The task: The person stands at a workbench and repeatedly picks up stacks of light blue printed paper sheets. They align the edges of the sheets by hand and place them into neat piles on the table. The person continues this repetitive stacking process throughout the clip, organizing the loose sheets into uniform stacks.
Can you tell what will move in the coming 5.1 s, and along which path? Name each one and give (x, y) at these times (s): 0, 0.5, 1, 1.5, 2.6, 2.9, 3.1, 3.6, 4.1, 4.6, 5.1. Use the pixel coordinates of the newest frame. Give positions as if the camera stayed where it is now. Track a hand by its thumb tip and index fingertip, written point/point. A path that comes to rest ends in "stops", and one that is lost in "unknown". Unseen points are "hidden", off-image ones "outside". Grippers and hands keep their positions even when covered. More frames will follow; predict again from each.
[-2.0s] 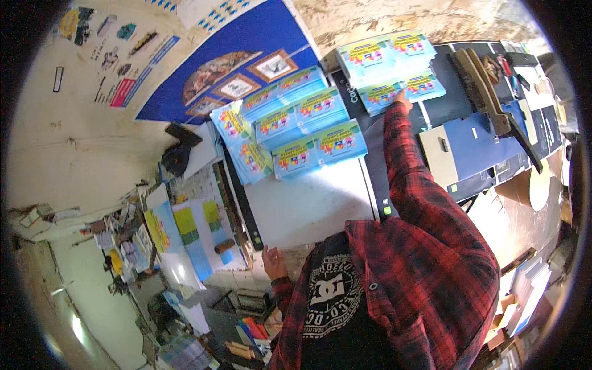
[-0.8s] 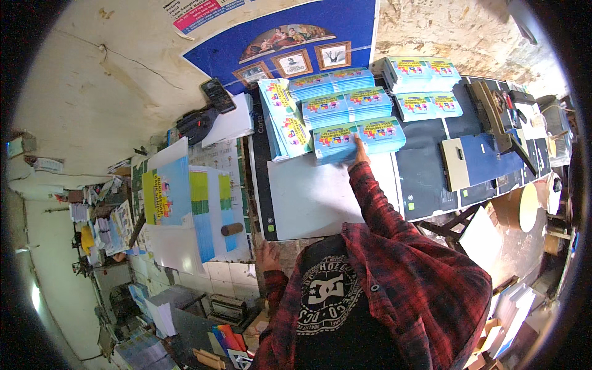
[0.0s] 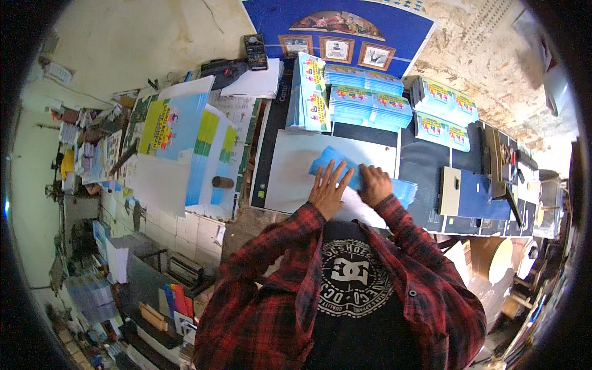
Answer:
thick stack of light blue printed sheets: (362, 179) (349, 192) (349, 195) (349, 194) (347, 195) (347, 196) (347, 196) (347, 197) (345, 199) (342, 197) (338, 197)
small bundle of light blue printed sheets: hidden hidden (354, 168) (357, 165) (354, 167) (354, 167) (354, 168) (354, 168) (366, 168) (415, 153) (437, 135)
left hand: (340, 193)/(346, 169) (330, 193)/(343, 173) (326, 197)/(340, 176) (326, 194)/(341, 175) (325, 196)/(341, 175) (324, 196)/(340, 176) (326, 195)/(340, 178) (326, 194)/(339, 178) (326, 195)/(332, 181) (321, 204)/(328, 183) (317, 201)/(321, 185)
right hand: (363, 188)/(364, 165) (363, 189)/(363, 178) (366, 181)/(365, 175) (366, 185)/(362, 176) (365, 185)/(360, 178) (365, 182)/(364, 176) (365, 182)/(365, 176) (365, 184)/(363, 174) (365, 173)/(366, 165) (412, 160)/(414, 147) (434, 137)/(431, 126)

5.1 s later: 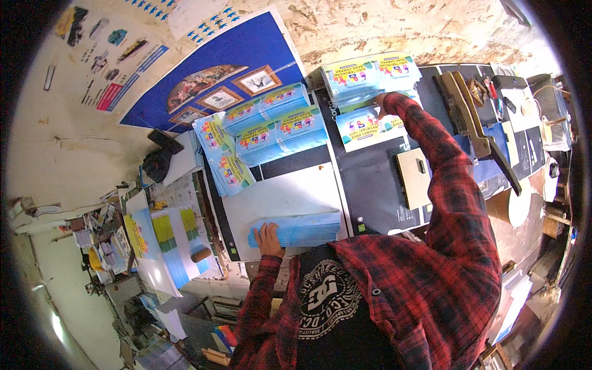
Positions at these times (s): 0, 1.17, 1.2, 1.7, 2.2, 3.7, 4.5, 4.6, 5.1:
right hand: (380, 121)/(374, 106) (298, 221)/(296, 209) (297, 220)/(295, 210) (298, 216)/(297, 208) (299, 219)/(295, 209) (302, 224)/(294, 218) stops

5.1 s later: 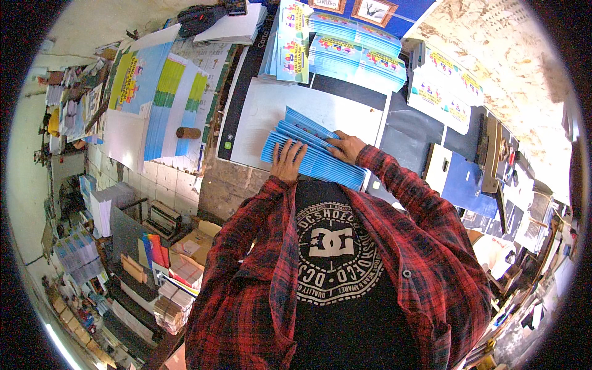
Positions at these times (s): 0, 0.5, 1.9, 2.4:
small bundle of light blue printed sheets: (320, 134) (322, 140) (449, 111) (450, 108)
right hand: (330, 149)/(326, 142) (328, 156)/(326, 121) (446, 111)/(433, 121) (319, 161)/(319, 149)

